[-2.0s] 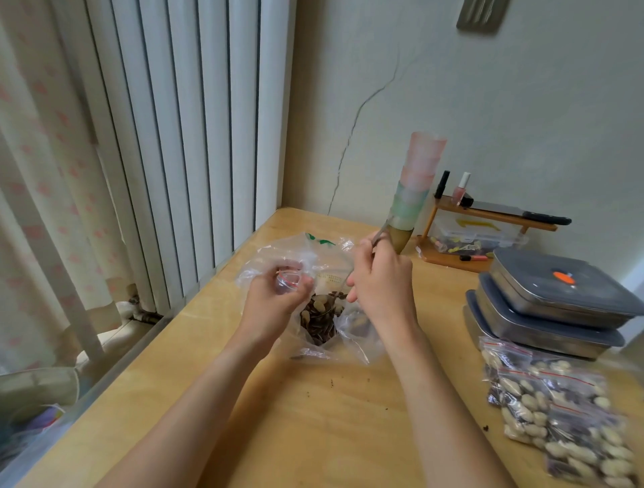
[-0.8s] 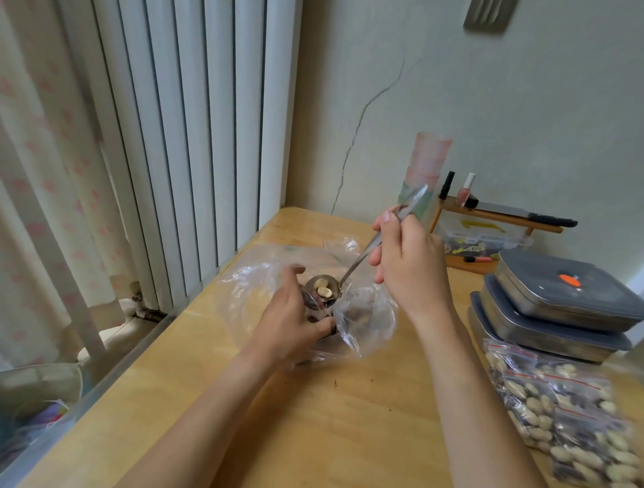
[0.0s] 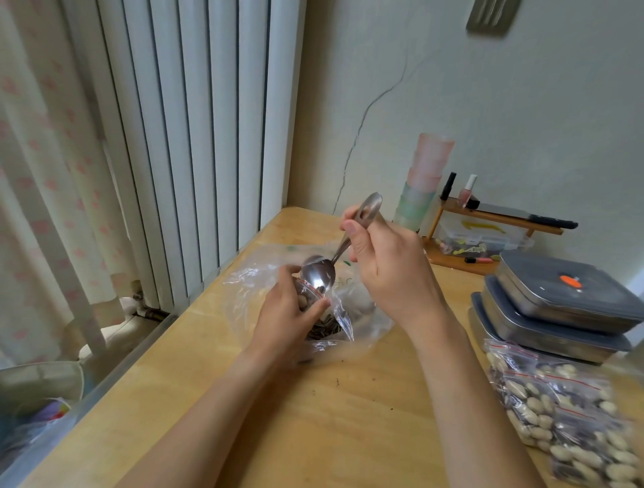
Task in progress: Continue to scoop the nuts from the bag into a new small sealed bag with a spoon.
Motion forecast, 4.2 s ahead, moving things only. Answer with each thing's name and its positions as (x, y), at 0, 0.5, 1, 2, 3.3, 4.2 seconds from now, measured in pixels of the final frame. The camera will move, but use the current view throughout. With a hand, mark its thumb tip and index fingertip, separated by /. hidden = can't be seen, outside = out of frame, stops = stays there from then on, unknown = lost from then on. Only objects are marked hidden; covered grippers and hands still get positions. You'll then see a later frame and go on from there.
long metal spoon: (342, 247) (368, 250) (395, 261) (350, 269) (349, 248) (376, 256)
small zip bag with red seal: (310, 301) (300, 297) (292, 292) (298, 306) (309, 299) (305, 301)
left hand: (327, 297)/(305, 273) (317, 286)/(303, 295) (299, 277)/(293, 292) (300, 310)/(300, 302) (327, 304)/(299, 269) (313, 307)/(298, 299)
right hand: (354, 219)/(348, 221) (384, 219)/(376, 235) (397, 228)/(395, 248) (354, 237)/(354, 256) (364, 216)/(354, 227) (408, 217)/(388, 235)

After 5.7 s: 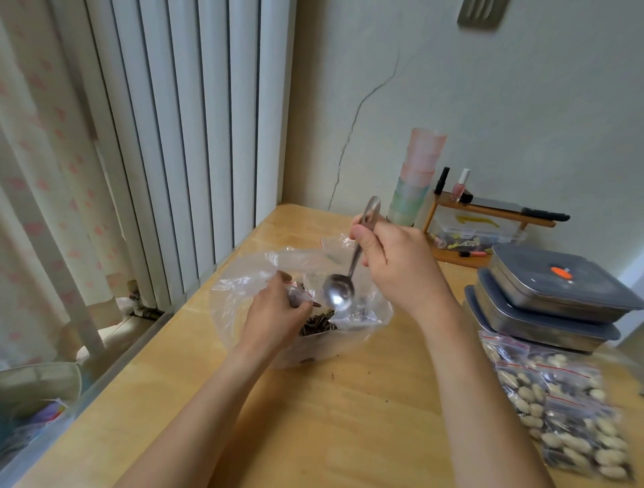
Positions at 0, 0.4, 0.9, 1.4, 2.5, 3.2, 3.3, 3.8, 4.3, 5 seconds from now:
long metal spoon: (356, 256) (420, 264) (379, 262) (382, 271) (404, 264) (365, 244) (362, 243) (368, 234) (362, 236) (371, 286)
large clear plastic bag of nuts: (305, 307) (327, 310) (324, 307) (324, 315) stops
small zip bag with red seal: (299, 299) (303, 304) (312, 311) (317, 318) (320, 310) stops
left hand: (305, 297)/(292, 278) (311, 315)/(300, 329) (308, 313)/(307, 318) (319, 328)/(317, 315) (323, 308)/(313, 313) (336, 300)/(324, 310) (335, 299)/(323, 312) (329, 295)/(318, 312) (330, 299)/(319, 302) (333, 293)/(323, 320)
right hand: (358, 224)/(355, 236) (425, 217)/(426, 235) (371, 237)/(365, 244) (383, 225)/(379, 245) (451, 224)/(428, 240) (386, 208)/(374, 223) (379, 210)/(371, 224) (390, 201)/(381, 212) (382, 203)/(373, 215) (403, 270)/(394, 280)

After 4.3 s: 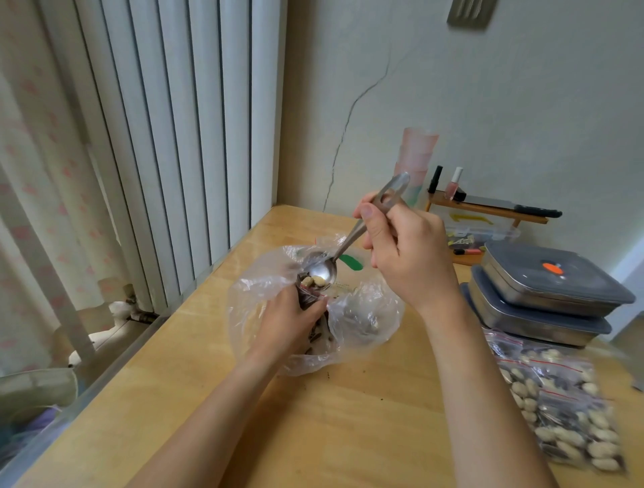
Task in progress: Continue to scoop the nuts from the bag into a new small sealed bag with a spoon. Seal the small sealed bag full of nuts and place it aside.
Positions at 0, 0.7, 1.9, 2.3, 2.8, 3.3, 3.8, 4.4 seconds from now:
long metal spoon: (353, 235) (365, 285) (363, 310) stops
small zip bag with red seal: (313, 305) (316, 305) (319, 313) (316, 316) (320, 310) (325, 301) (343, 299) (515, 414)
left hand: (325, 298)/(314, 302) (327, 293)/(317, 319) (341, 313)/(334, 305) (325, 325)/(332, 320) (318, 289)/(318, 280) (321, 276)/(316, 277) (340, 276)/(352, 291) (395, 351)/(390, 355)
right hand: (373, 202)/(365, 215) (396, 269)/(388, 279) (340, 296)/(316, 288) (314, 309)/(318, 304) (328, 296)/(327, 297) (328, 282)/(337, 286) (340, 269)/(340, 267) (520, 388)/(522, 388)

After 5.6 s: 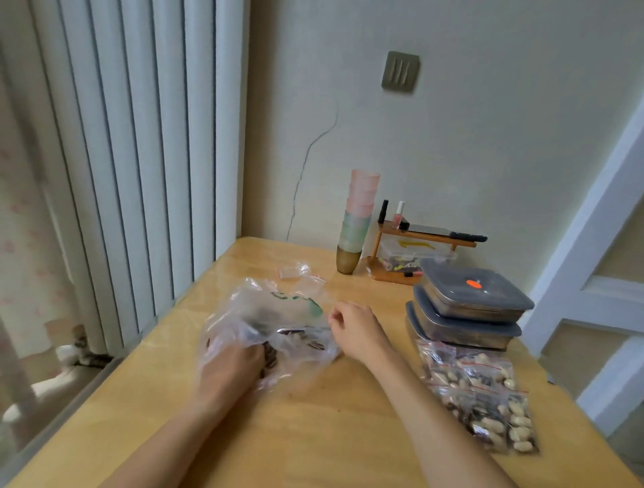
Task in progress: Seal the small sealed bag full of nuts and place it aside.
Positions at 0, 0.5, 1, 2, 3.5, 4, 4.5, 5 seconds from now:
small zip bag with red seal: (310, 286) (308, 285) (324, 292) (293, 314) (279, 321) (268, 329) stops
right hand: (336, 316)/(332, 323) (308, 296)/(305, 297) (338, 284)/(332, 284) (311, 321)/(301, 317) (284, 302)/(284, 299) (271, 331)/(272, 330) (275, 333)/(279, 325) (272, 325)/(263, 327)

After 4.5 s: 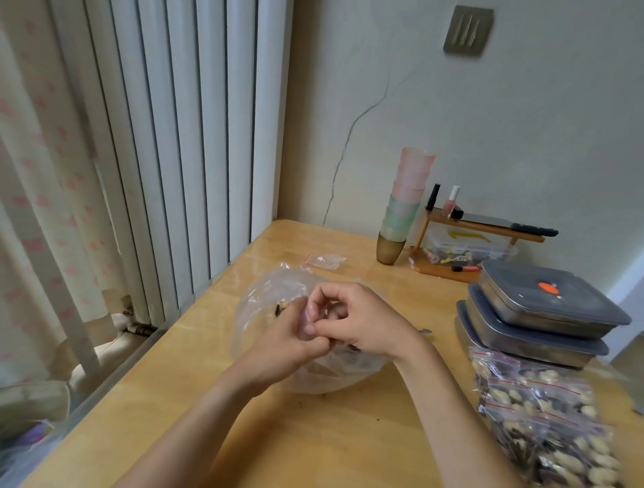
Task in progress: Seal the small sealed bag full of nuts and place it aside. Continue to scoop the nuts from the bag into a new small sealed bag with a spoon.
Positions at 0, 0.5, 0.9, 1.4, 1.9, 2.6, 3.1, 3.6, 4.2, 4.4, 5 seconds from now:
long metal spoon: (374, 330) (363, 328) (355, 327) (358, 311) (339, 292) (369, 304) (368, 302) (376, 305) (372, 317) (373, 313) (383, 305)
large clear plastic bag of nuts: (309, 332) (309, 332) (309, 332) (309, 332) (309, 332) (318, 327) (319, 324) (336, 328) (351, 316) (344, 327) (304, 312)
small zip bag with red seal: (307, 323) (301, 323) (301, 326) (297, 318) (337, 344) (299, 305) (295, 286) (322, 218) (379, 192) (356, 202) (330, 275)
left hand: (331, 341)/(329, 317) (325, 332)/(316, 325) (322, 333)/(308, 337) (321, 326)/(308, 320) (355, 356)/(354, 347) (292, 307)/(291, 293) (294, 285)/(290, 278) (341, 222)/(326, 225) (390, 196)/(379, 191) (319, 198)/(331, 181) (293, 331)/(288, 321)
right hand: (312, 330)/(317, 322) (309, 321)/(299, 322) (394, 341)/(391, 336) (387, 310)/(386, 293) (348, 273)/(344, 286) (378, 264)/(378, 283) (376, 257)/(376, 282) (393, 263)/(387, 283) (406, 286)/(390, 302) (403, 290)/(386, 303) (404, 275)/(396, 294)

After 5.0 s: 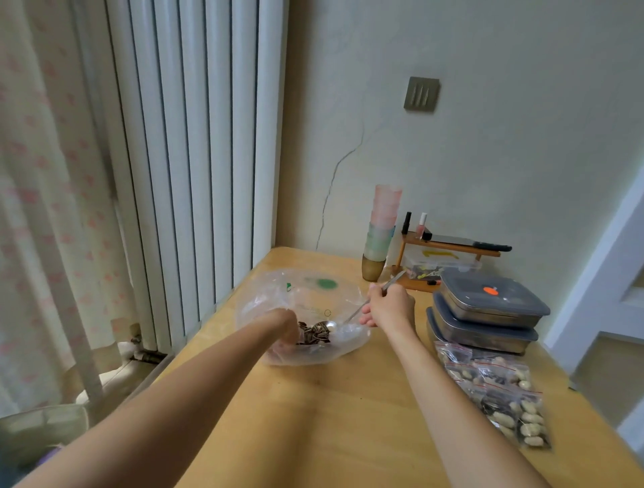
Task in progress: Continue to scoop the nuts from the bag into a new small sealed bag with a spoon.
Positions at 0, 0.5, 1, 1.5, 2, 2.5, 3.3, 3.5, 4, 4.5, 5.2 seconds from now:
long metal spoon: (360, 307) (351, 286) (348, 282) (337, 279) (313, 269) (320, 269) (350, 293) (350, 296) (343, 309) (355, 312) (359, 287)
small zip bag with red seal: (319, 286) (309, 323) (309, 321) (306, 321) (301, 321) (300, 324) (302, 326) (303, 327) (304, 328) (274, 337) (299, 328)
left hand: (293, 333)/(288, 328) (317, 332)/(307, 324) (326, 338)/(308, 309) (318, 331)/(303, 299) (316, 317)/(306, 299) (313, 321)/(305, 316) (269, 337)/(274, 339) (280, 335)/(274, 331) (312, 314)/(301, 319) (282, 329)/(276, 332) (305, 333)/(294, 288)
right hand: (376, 284)/(372, 299) (371, 258)/(364, 274) (363, 251)/(358, 271) (345, 245)/(344, 265) (307, 257)/(313, 264) (319, 250)/(323, 260) (350, 267)/(355, 278) (349, 270)/(353, 284) (354, 274)/(352, 295) (377, 283)/(370, 297) (385, 258)/(374, 273)

